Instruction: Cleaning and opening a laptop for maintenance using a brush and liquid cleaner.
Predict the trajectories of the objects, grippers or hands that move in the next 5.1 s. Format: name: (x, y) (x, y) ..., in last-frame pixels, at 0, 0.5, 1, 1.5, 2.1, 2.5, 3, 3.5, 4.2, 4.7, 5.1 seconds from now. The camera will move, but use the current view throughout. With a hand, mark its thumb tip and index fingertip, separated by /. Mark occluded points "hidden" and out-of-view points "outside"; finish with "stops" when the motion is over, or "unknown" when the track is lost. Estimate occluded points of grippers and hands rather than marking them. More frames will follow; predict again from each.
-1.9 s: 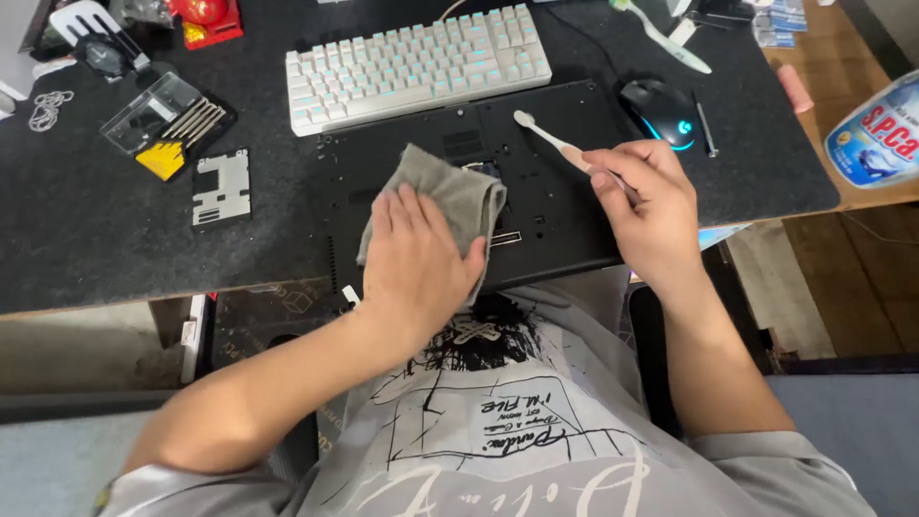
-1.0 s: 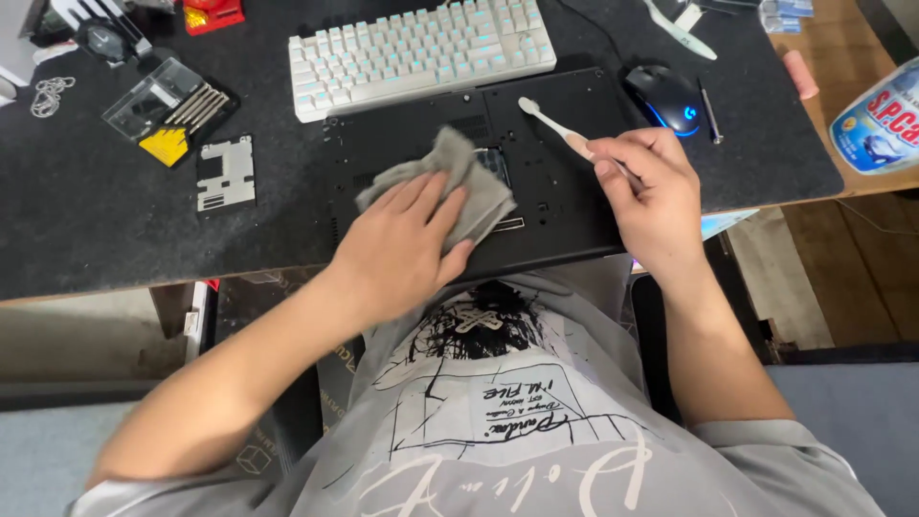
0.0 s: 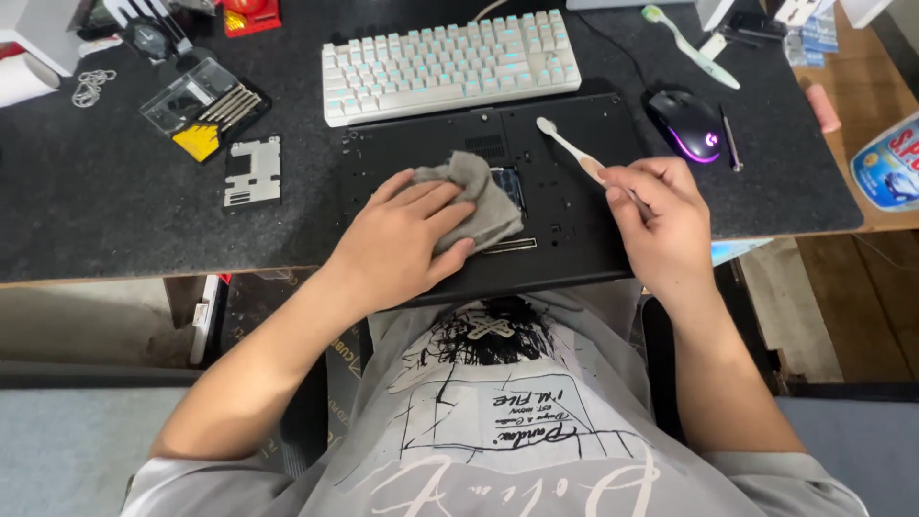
grey cleaning cloth: (462, 201) (398, 204) (153, 208) (147, 225) stops
pink and white toothbrush: (593, 167) (577, 161) (584, 150) (584, 150) (584, 150) (584, 150) (660, 135) (664, 159) (673, 172) stops
black vented laptop cover panel with silver underside: (253, 172) (253, 172) (253, 172) (253, 172) (253, 172) (253, 172) (253, 172) (271, 174) (386, 188) (467, 238) (497, 221)
black mouse with coloured lights: (684, 124) (684, 124) (672, 110) (664, 110) (665, 116) (682, 103) (685, 121) stops
left hand: (472, 242)/(470, 205) (382, 229)/(387, 213) (206, 221)/(166, 195) (301, 259)/(335, 262) (343, 235)/(371, 229) (331, 255)/(374, 281) (284, 187)/(218, 160) (279, 199)/(220, 146) (419, 236)/(367, 111) (522, 289)/(476, 183) (529, 265)/(503, 138)
right hand: (613, 189)/(601, 174) (580, 205)/(582, 165) (660, 102)/(678, 76) (643, 115)/(654, 89) (646, 119)/(661, 89) (652, 91)/(657, 72) (668, 158)/(663, 126) (665, 168)/(673, 143) (551, 217)/(543, 180) (507, 298)/(496, 198) (517, 265)/(523, 178)

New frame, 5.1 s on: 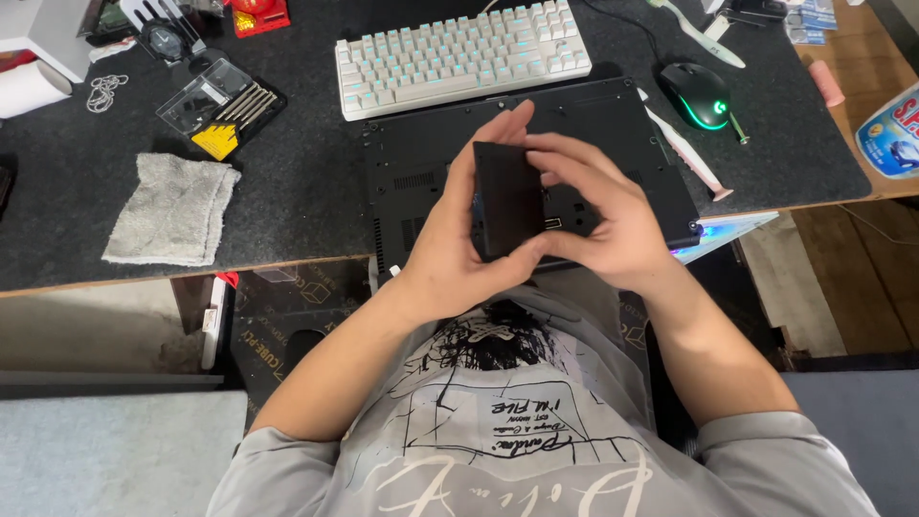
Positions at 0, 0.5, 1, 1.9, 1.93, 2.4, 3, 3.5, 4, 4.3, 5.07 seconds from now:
black vented laptop cover panel with silver underside: (508, 198) (523, 179) (526, 176) (497, 201) (497, 202) (507, 212) (506, 215) (494, 220) (498, 233) (499, 245) (491, 252)
left hand: (540, 248)/(510, 119) (511, 244)/(469, 114) (437, 217)/(417, 158) (457, 218)/(458, 201) (460, 221)/(460, 205) (480, 242)/(475, 232) (480, 242)/(478, 225) (450, 222)/(454, 209) (446, 222)/(452, 209) (450, 227)/(458, 215) (452, 230)/(460, 223)
right hand: (527, 249)/(531, 161) (546, 230)/(550, 155) (551, 207)/(548, 152) (548, 203)/(545, 153) (549, 201)/(546, 154) (549, 192)/(558, 168) (553, 195)/(566, 181) (566, 209)/(568, 213) (570, 248)/(572, 256) (567, 270)/(566, 270) (568, 233)/(553, 240)

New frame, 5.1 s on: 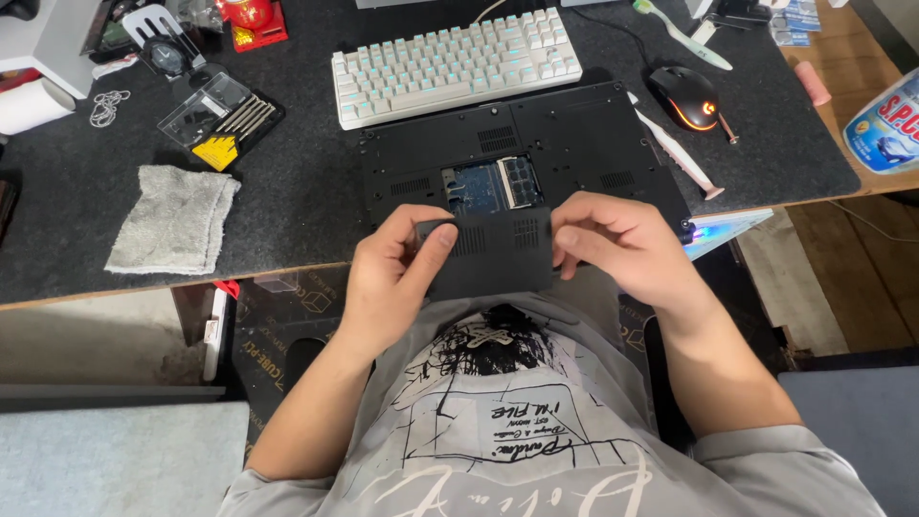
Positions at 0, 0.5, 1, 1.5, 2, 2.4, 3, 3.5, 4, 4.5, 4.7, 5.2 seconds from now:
black vented laptop cover panel with silver underside: (485, 254) (502, 277) (493, 263) (489, 255) (487, 256) (500, 233) (470, 212) (462, 197) (490, 181) (497, 178) (495, 178) (485, 183)
black mouse with coloured lights: (685, 96) (685, 96) (685, 96) (685, 96) (685, 96) (685, 96) (685, 96) (685, 96) (685, 96) (685, 96) (685, 96) (666, 90)
left hand: (447, 234)/(456, 227) (465, 247)/(476, 240) (446, 236)/(459, 230) (439, 228)/(451, 220) (443, 229)/(455, 220) (495, 291)/(439, 168) (468, 262)/(407, 168) (474, 247)/(417, 161) (492, 213)/(440, 159) (496, 207)/(443, 155) (498, 206)/(441, 163) (537, 268)/(485, 170)
right hand: (563, 235)/(549, 242) (578, 235)/(564, 241) (567, 264)/(558, 262) (560, 280)/(556, 286) (549, 281)/(550, 286) (570, 268)/(562, 266) (584, 240)/(570, 228) (598, 216)/(591, 204) (613, 205)/(608, 199) (612, 206)/(605, 202) (634, 184)/(628, 169) (652, 103)/(667, 66)

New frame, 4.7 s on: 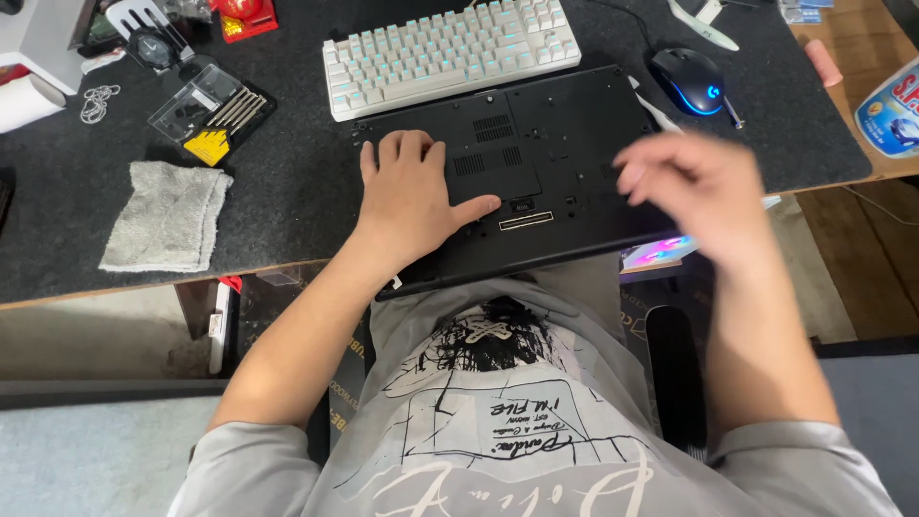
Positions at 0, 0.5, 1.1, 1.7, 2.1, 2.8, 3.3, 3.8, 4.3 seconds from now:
black vented laptop cover panel with silver underside: (490, 174) (468, 185) stops
black mouse with coloured lights: (688, 80) (665, 78) (657, 80) (659, 85) (669, 85) (672, 93) (671, 93) (671, 95) (679, 85)
left hand: (495, 202)/(436, 158) (534, 264)/(480, 165) (503, 278)/(492, 189) (496, 282)/(490, 191) (491, 284)/(490, 192) stops
right hand: (632, 177)/(626, 162) (652, 92)/(666, 53) (643, 94)/(655, 59) (646, 90)/(649, 67) (652, 89)/(662, 65) (662, 102)/(658, 74) (663, 104)/(658, 77) (662, 105)/(657, 78) (666, 94)/(676, 65)

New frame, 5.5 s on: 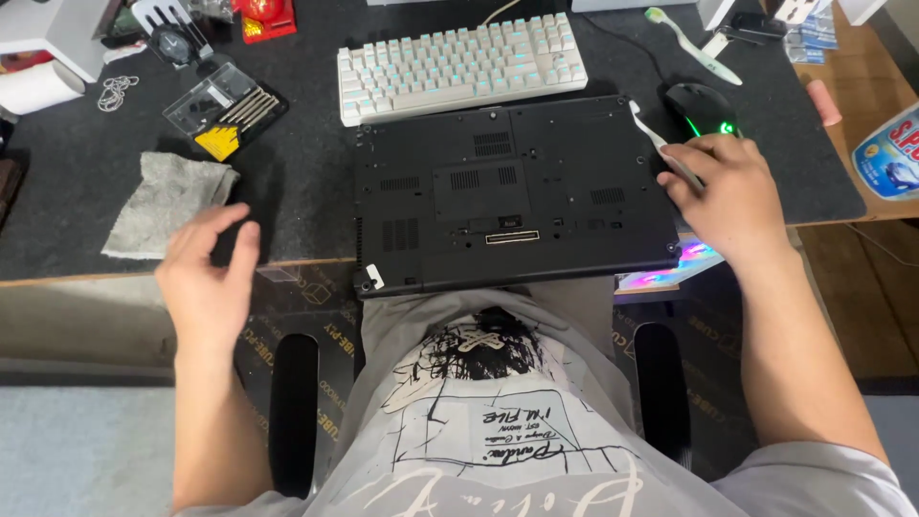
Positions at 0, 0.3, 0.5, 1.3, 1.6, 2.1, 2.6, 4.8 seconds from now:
pink and white toothbrush: (675, 161) (667, 150) (668, 154) (662, 147) stops
black laptop: (511, 197) (511, 197) (509, 197) (501, 231) (490, 237) (457, 223) (439, 177) (489, 167)
left hand: (251, 233)/(243, 214) (389, 286)/(378, 222) (429, 310)/(421, 247) (376, 283)/(360, 255) (414, 377)/(395, 359) (349, 344)/(384, 311) (318, 265)/(360, 257) (447, 217)/(448, 217)
right hand: (667, 178)/(666, 151) (676, 176)/(666, 149) (678, 173)/(671, 151) (524, 311)/(550, 245) (547, 263)/(533, 209) (501, 205)/(499, 177) (478, 155)/(480, 142) (877, 72)/(894, 52)

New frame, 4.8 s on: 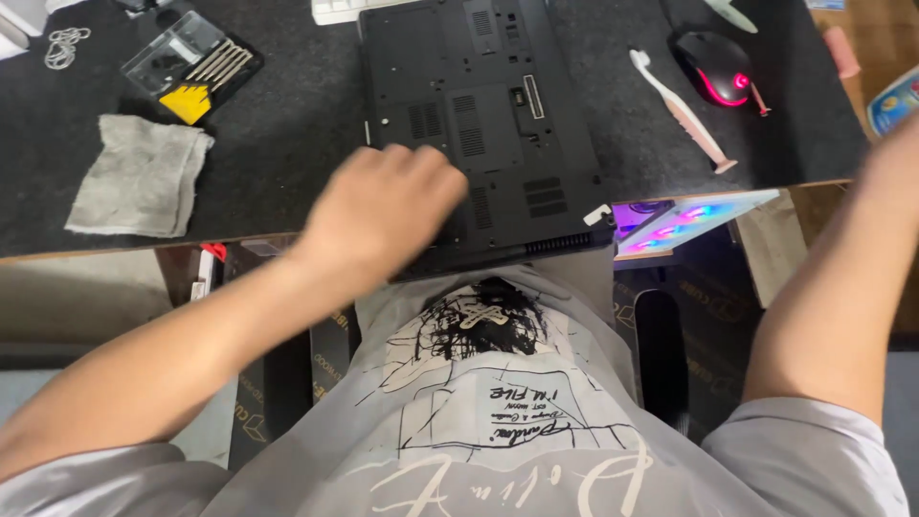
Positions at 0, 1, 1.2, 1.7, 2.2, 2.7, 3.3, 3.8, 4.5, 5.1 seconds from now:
black mouse with coloured lights: (714, 68) (709, 74) (694, 64) (704, 69) stops
small metal screwdriver: (757, 99) hidden hidden hidden (760, 87) (714, 53) (482, 223) (471, 222) hidden hidden
left hand: (437, 189)/(438, 189) (358, 216)/(351, 194) (353, 194)/(344, 181) (352, 193)/(350, 186) (351, 198)/(347, 193) (393, 228)/(390, 217) (486, 280)/(471, 222) (483, 281)/(468, 223) (469, 239)/(474, 218) (463, 235)/(467, 228)
right hand: (909, 32)/outside (700, 100)/(721, 58) (684, 89)/(703, 48) (682, 104)/(705, 78) (759, 108)/(780, 104) (755, 45)/(771, 34) (487, 188)/(492, 193) (469, 192)/(476, 195) (446, 224)/(459, 215) (451, 220)/(476, 208)

